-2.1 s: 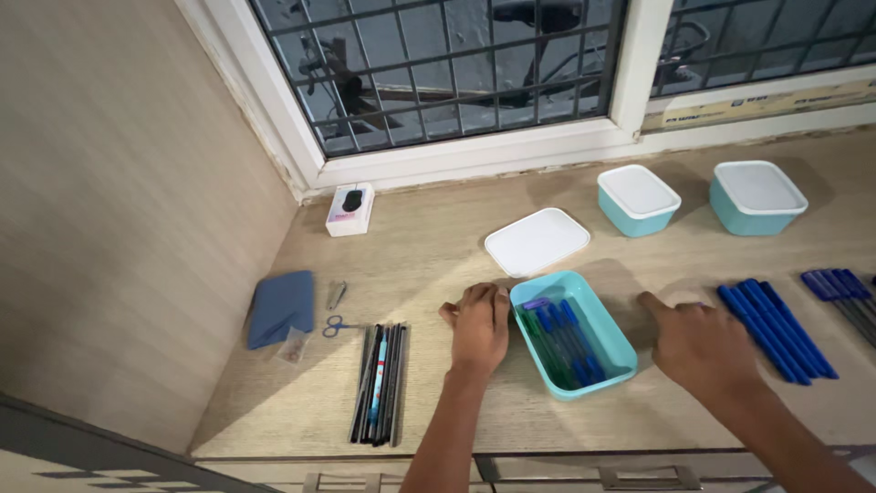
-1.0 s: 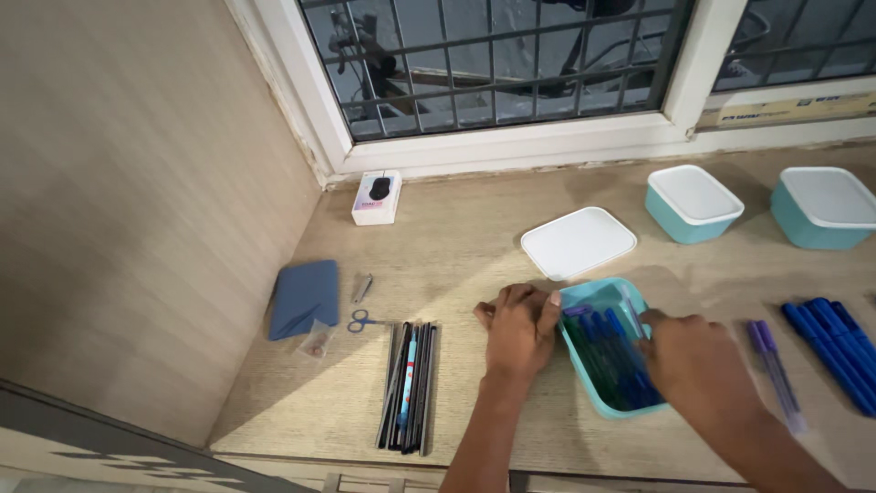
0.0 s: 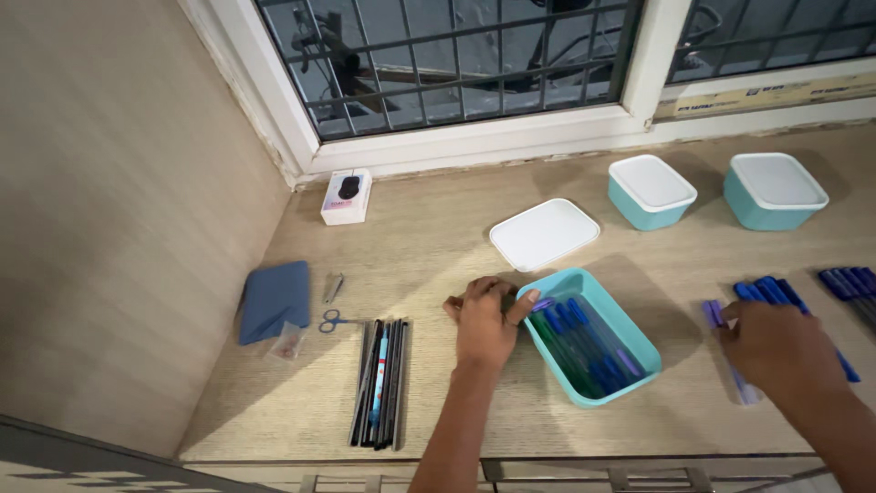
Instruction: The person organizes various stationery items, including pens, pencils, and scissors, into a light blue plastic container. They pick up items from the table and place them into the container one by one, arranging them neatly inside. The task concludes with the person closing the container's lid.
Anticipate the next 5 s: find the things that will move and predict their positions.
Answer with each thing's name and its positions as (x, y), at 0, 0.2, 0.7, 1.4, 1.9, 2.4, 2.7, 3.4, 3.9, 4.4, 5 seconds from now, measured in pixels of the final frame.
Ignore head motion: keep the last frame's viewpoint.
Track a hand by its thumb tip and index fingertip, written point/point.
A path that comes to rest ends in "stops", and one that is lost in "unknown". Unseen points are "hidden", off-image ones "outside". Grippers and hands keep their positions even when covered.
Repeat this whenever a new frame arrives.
open light blue container: (589, 337) (589, 337) (589, 337) (589, 337) (589, 337) (589, 337) (589, 337) (589, 337) (593, 337) (610, 347) (654, 337)
purple-capped clear pen: (725, 352) (726, 337) (734, 285) (580, 310) (577, 312) (584, 324) (591, 322) (607, 335) (607, 335) hidden hidden
purple-capped clear pen: (736, 355) (736, 355) (736, 355) (736, 355) (736, 355) (736, 355) (736, 355) (728, 347) (664, 292) (573, 335) (624, 317)
left hand: (538, 295)/(516, 300) (538, 294)/(516, 300) (534, 292)/(518, 299) (534, 296)/(518, 303) (531, 294)/(518, 299) (530, 292)/(518, 302) (530, 294)/(518, 300) (533, 295)/(517, 302) (531, 303)/(521, 288) (555, 306)/(545, 275) (602, 311)/(614, 282)
right hand: (724, 328)/(729, 321) (719, 336)/(729, 317) (719, 294)/(720, 250) (607, 325)/(608, 312) (606, 301)/(598, 288) (617, 318)/(586, 311) (632, 345)/(623, 337) (713, 334)/(715, 314) (664, 311)/(660, 270) (574, 350)/(568, 330) (639, 339)/(617, 321)

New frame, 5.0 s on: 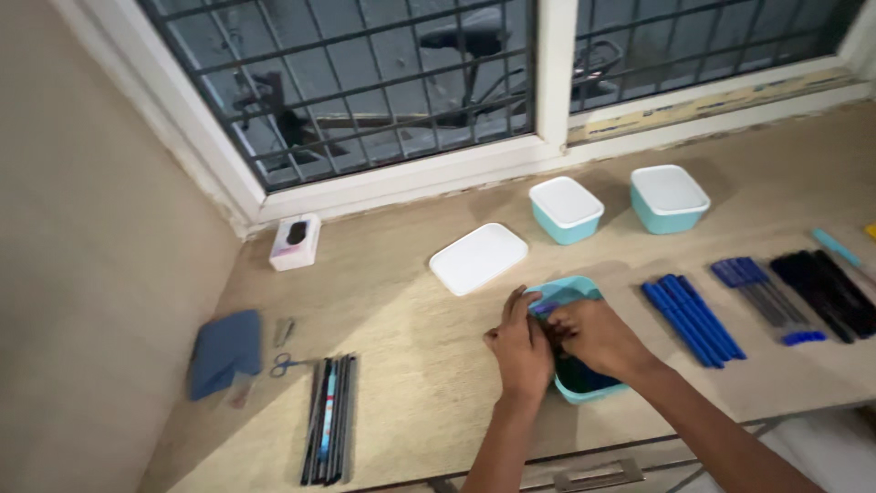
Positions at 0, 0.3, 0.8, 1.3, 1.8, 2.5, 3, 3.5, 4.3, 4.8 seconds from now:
open light blue container: (578, 338) (594, 327) (600, 318) (600, 318) (600, 318) (600, 318) (591, 325) stops
purple-capped clear pen: (550, 323) (569, 326) hidden hidden hidden hidden hidden hidden hidden hidden
teal and pink pen: (846, 256) (846, 256) (846, 256) outside (719, 221) (578, 324) (569, 336) (551, 336) stops
blue marker pen: (673, 325) (673, 325) (673, 325) (673, 325) (673, 325) (673, 325) (673, 325) (676, 322) (680, 317) (676, 286)
left hand: (530, 320)/(537, 293) (537, 297)/(532, 286) (750, 207)/(750, 209) (807, 198)/(804, 196) (706, 165)/(704, 153) (542, 291)/(538, 275) (542, 288)/(538, 273) (584, 241)/(587, 233) (649, 284)/(654, 272) (576, 239)/(575, 234)
right hand: (566, 342)/(547, 328) (620, 303)/(613, 290) outside outside (724, 217)/(718, 180) (575, 338)/(566, 277) (575, 346)/(559, 302) (625, 303)/(618, 291) (692, 332)/(693, 323) (702, 308)/(675, 282)

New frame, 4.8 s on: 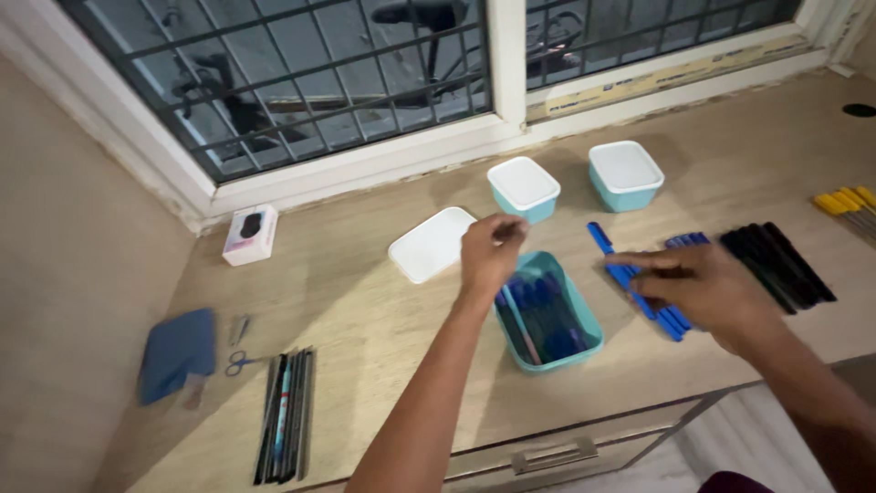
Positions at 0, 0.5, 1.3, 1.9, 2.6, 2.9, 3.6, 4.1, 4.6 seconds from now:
open light blue container: (546, 312) (530, 314) (505, 316) stops
blue marker pen: (619, 268) (549, 291) (484, 320) (485, 326) (492, 329) (492, 329) (492, 329) (492, 329) hidden
blue marker pen: (653, 305) (653, 305) (653, 305) (653, 305) (634, 290) (627, 284) (584, 271) (510, 291) (501, 328)
left hand: (524, 226)/(524, 221) (479, 294)/(478, 263) (447, 284)/(453, 274) (449, 286)/(455, 277) (444, 282)/(454, 279) (445, 284)/(456, 285) (448, 279)/(455, 282) (448, 280)/(455, 287) (446, 280)/(456, 289)
right hand: (641, 290)/(617, 265) (552, 277)/(548, 285) (485, 327)/(481, 312) (490, 328)/(489, 317) (577, 276)/(576, 265) (638, 287)/(633, 281) (578, 256)/(565, 245) (498, 307)/(506, 293) (503, 348)/(506, 319)

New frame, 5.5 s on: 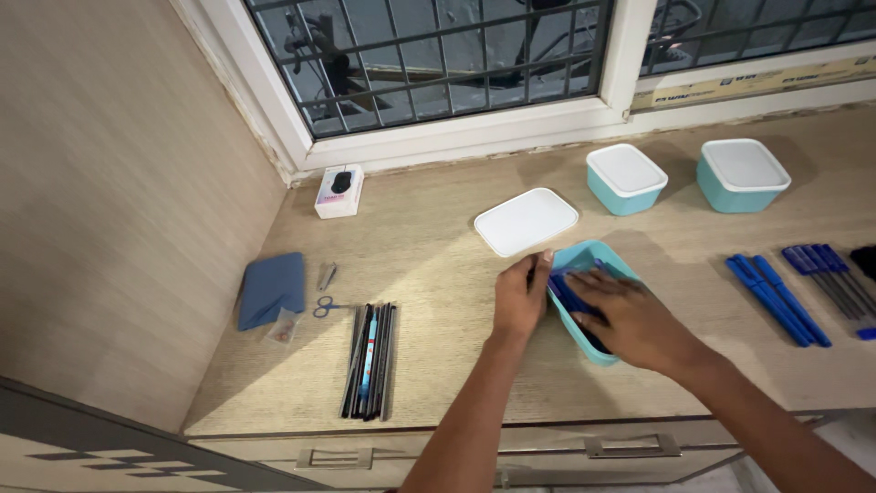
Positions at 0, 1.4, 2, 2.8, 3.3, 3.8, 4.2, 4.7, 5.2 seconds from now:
blue marker pen: (765, 301) hidden (772, 305) (748, 258) (607, 300) (588, 311) hidden hidden hidden
left hand: (548, 251)/(548, 263) (562, 226)/(551, 230) (728, 260)/(724, 253) (626, 212)/(624, 199) (549, 244)/(555, 251) (541, 246)/(554, 255) (544, 250)/(553, 258) (554, 242)/(561, 248) (648, 210)/(652, 205)
right hand: (578, 317)/(568, 278) (665, 263)/(651, 249) (770, 291)/(781, 293) (736, 259)/(720, 233) (604, 298)/(587, 255) (585, 310)/(583, 285) (582, 325)/(569, 280) (575, 317)/(565, 272) (720, 257)/(720, 250)

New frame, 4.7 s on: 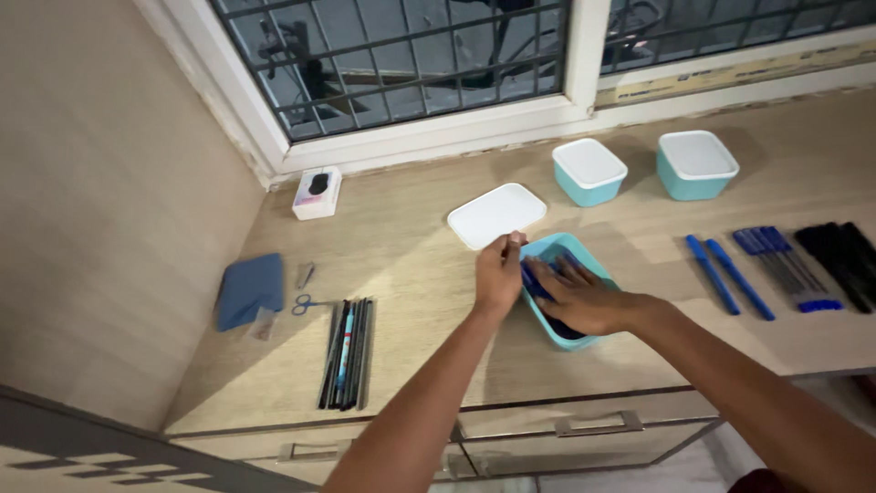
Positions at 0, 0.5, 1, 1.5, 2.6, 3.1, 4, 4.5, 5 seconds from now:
blue marker pen: (712, 274) (712, 274) (699, 255) (622, 217) (557, 294) hidden hidden (560, 300) (560, 300)
left hand: (516, 233)/(525, 238) (605, 198)/(609, 193) (649, 205)/(653, 201) (533, 221)/(538, 218) (514, 236)/(526, 244) (514, 239)/(527, 245) (511, 240)/(522, 246) (520, 216)/(529, 228) (651, 199)/(654, 198)
right hand: (539, 304)/(530, 261) (671, 239)/(672, 233) (697, 257)/(682, 236) (626, 228)/(615, 218) (550, 288)/(558, 278) (548, 306)/(535, 265) (547, 307)/(532, 266) (601, 257)/(589, 245) (721, 259)/(706, 226)

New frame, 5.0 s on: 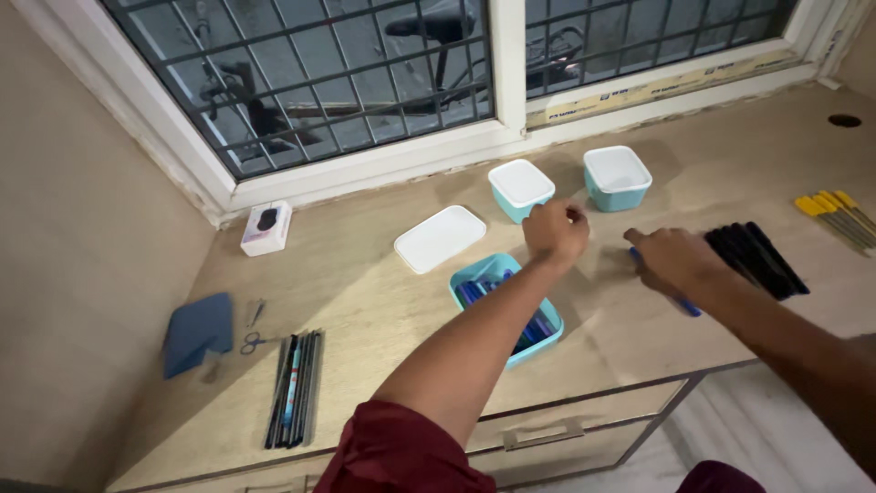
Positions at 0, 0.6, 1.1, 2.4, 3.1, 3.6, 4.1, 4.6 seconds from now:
blue marker pen: (662, 281) (598, 248) (499, 301) hidden (512, 308) hidden hidden hidden
yellow-capped pen: (831, 226) (831, 226) (831, 226) (831, 226) (831, 226) (831, 226) (831, 226) (850, 207)
left hand: (578, 214)/(581, 213) (477, 219)/(477, 229) (466, 256)/(471, 274) (457, 260)/(473, 264) (489, 197)/(497, 219) (718, 209)/(709, 200) (810, 210)/(810, 209) (811, 194)/(798, 188)
right hand: (645, 266)/(631, 235) (595, 223)/(581, 225) (492, 291)/(487, 265) (486, 312)/(492, 277) (586, 239)/(582, 235) outside outside outside

